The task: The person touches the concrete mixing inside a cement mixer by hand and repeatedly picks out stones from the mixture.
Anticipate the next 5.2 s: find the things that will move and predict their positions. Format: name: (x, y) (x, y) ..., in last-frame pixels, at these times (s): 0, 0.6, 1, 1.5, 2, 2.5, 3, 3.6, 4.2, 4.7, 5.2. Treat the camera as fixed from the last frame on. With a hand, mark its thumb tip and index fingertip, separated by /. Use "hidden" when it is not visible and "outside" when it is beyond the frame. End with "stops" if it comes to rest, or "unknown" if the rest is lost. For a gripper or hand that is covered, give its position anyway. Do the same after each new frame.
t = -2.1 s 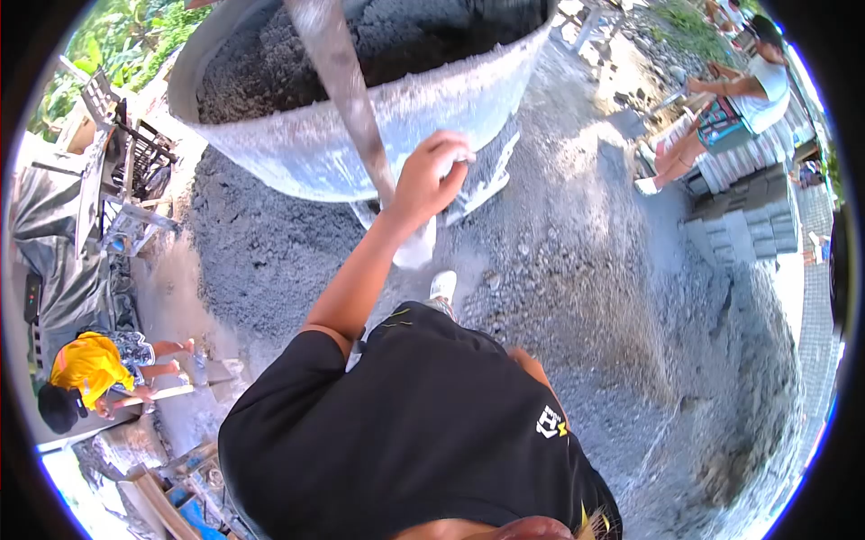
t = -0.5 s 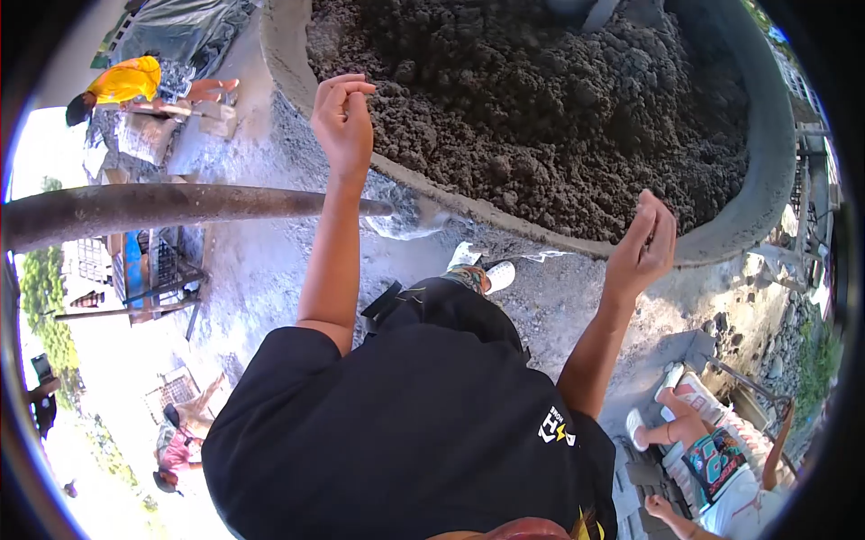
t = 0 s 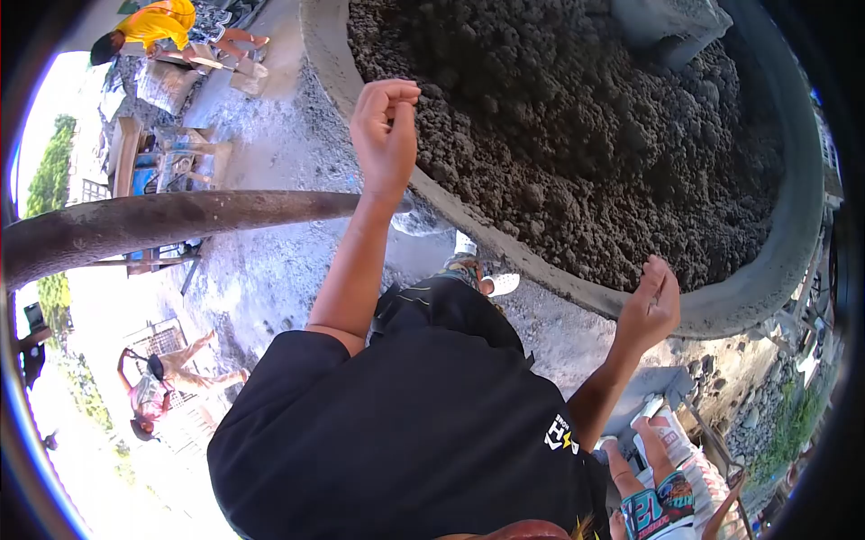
rounded cement-coated stone: hidden hidden hidden hidden (599, 204) (599, 263) (574, 181) (529, 224) hidden hidden hidden
rough cement-coated stone: hidden hidden hidden hidden (388, 56) (418, 103) (452, 85) (472, 156) (611, 211) hidden hidden
left hand: (395, 99)/(414, 95) (367, 112)/(358, 83) (361, 106)/(351, 79) (353, 97)/(363, 86) (357, 102)/(363, 82) (440, 152)/(456, 130) (460, 132)/(484, 127) (479, 166)/(485, 181) (584, 251)/(611, 237) (428, 112)/(425, 85) (405, 97)/(404, 78)
right hand: (659, 263)/(654, 259) (638, 238)/(641, 239) (538, 188)/(531, 178) (542, 218)/(531, 205) (584, 226)/(584, 179) (585, 275)/(610, 236) (565, 197)/(576, 152) (528, 221)/(526, 198) (638, 201)/(611, 173) unknown

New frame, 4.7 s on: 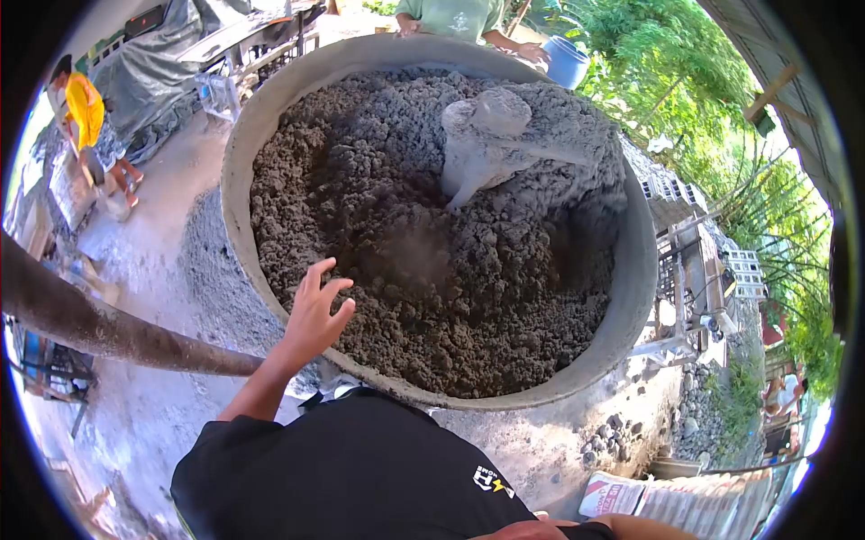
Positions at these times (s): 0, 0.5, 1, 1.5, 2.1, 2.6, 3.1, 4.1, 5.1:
left hand: (352, 302)/(347, 278) (338, 290)/(335, 273) (325, 287)/(322, 262) (358, 259)/(419, 254) (434, 314)/(483, 329) (292, 282)/(285, 251) (262, 268)/(240, 239) (254, 275)/(257, 245) (265, 266)/(260, 237)

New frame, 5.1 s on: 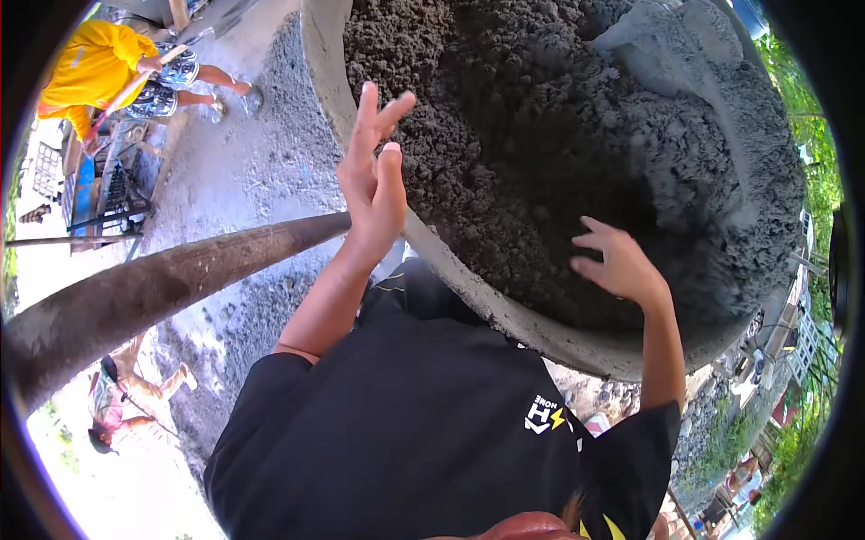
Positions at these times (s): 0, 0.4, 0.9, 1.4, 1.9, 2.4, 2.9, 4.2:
left hand: (385, 145)/(381, 88) (351, 147)/(317, 93) (359, 147)/(329, 92) (358, 143)/(333, 88) (431, 142)/(435, 130) (443, 138)/(446, 129) (445, 152)/(444, 144) (287, 169)/(278, 131)
right hand: (597, 232)/(589, 210) (495, 180)/(488, 164) (568, 289)/(575, 290) (577, 292)/(586, 272) (594, 319)/(607, 303) (610, 329)/(618, 319) (625, 346)/(631, 335) (597, 359)/(615, 344)

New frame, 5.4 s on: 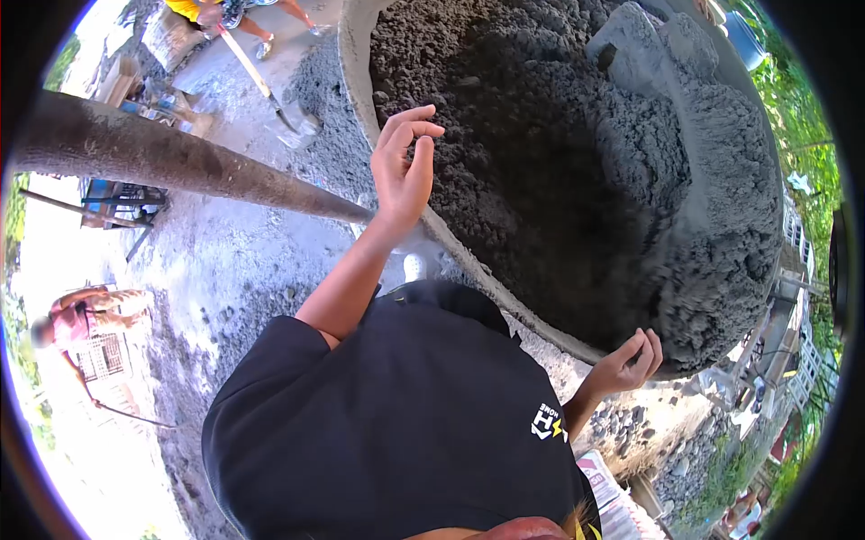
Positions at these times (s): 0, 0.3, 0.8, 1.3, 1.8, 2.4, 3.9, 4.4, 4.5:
left hand: (425, 137)/(438, 132) (428, 140)/(438, 139) (445, 144)/(445, 142) (441, 141)/(445, 138) (447, 143)/(453, 146) (450, 142)/(455, 142) (429, 145)/(444, 144) (345, 114)/(359, 106) (347, 120)/(361, 113)
right hand: (645, 337)/(642, 333) (634, 319)/(633, 320) (631, 320)/(628, 321) (632, 323)/(627, 324) (629, 322)/(626, 325) (630, 320)/(626, 323) (618, 299)/(615, 299) (589, 272)/(588, 261) (579, 267)/(583, 253)

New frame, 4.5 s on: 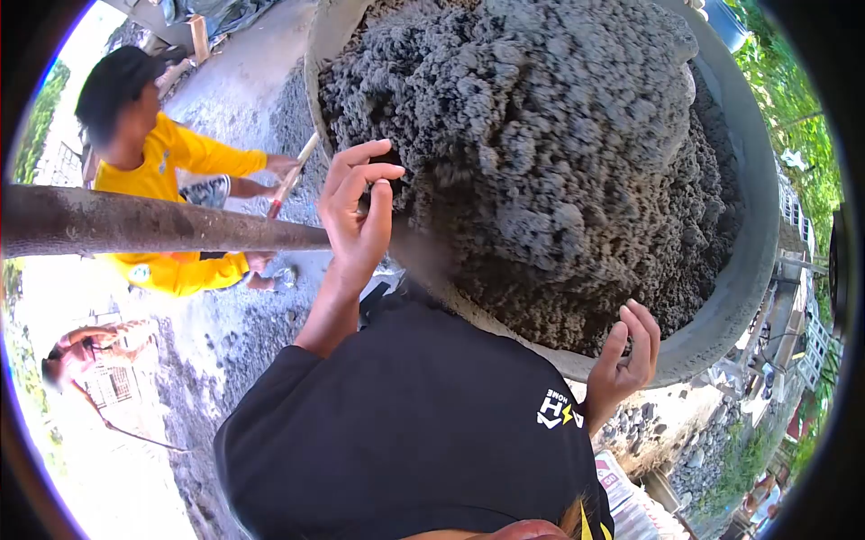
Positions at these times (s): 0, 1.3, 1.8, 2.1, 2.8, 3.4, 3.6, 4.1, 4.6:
dark gray stone: hidden hidden hidden (501, 259) (573, 303) (569, 313) (571, 309) (566, 312) (571, 302)
small gray stone: hidden hidden hidden hidden hidden hidden hidden (478, 95) (495, 146)
left hand: (378, 179)/(395, 171) (434, 214)/(454, 187) (437, 170)/(449, 139) (438, 174)/(453, 146) (434, 208)/(443, 190) (435, 205)/(441, 193) (429, 188)/(436, 174) (412, 138)/(426, 124) (484, 151)/(498, 142)
right hand: (623, 323)/(626, 308) (559, 300)/(561, 276) (514, 251)/(517, 248) (506, 268)/(509, 258) (570, 311)/(576, 287) (567, 323)/(571, 301) (570, 317)/(575, 295) (564, 324)/(565, 303) (566, 312)/(571, 291)

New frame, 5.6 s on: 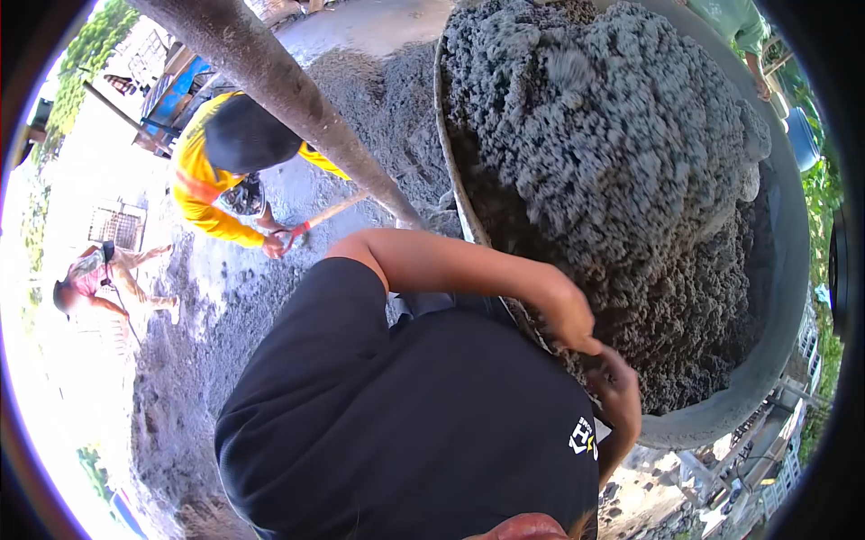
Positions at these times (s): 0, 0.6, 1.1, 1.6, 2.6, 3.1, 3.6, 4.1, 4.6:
dark gray stone: (595, 369) outside hidden hidden hidden hidden hidden hidden hidden
left hand: (594, 352)/(565, 341) (595, 263)/(635, 238) (475, 90)/(499, 78) (492, 90)/(505, 64) (494, 116)/(496, 94) (493, 151)/(499, 123) (498, 165)/(505, 128) (495, 153)/(514, 118) (463, 116)/(473, 98)

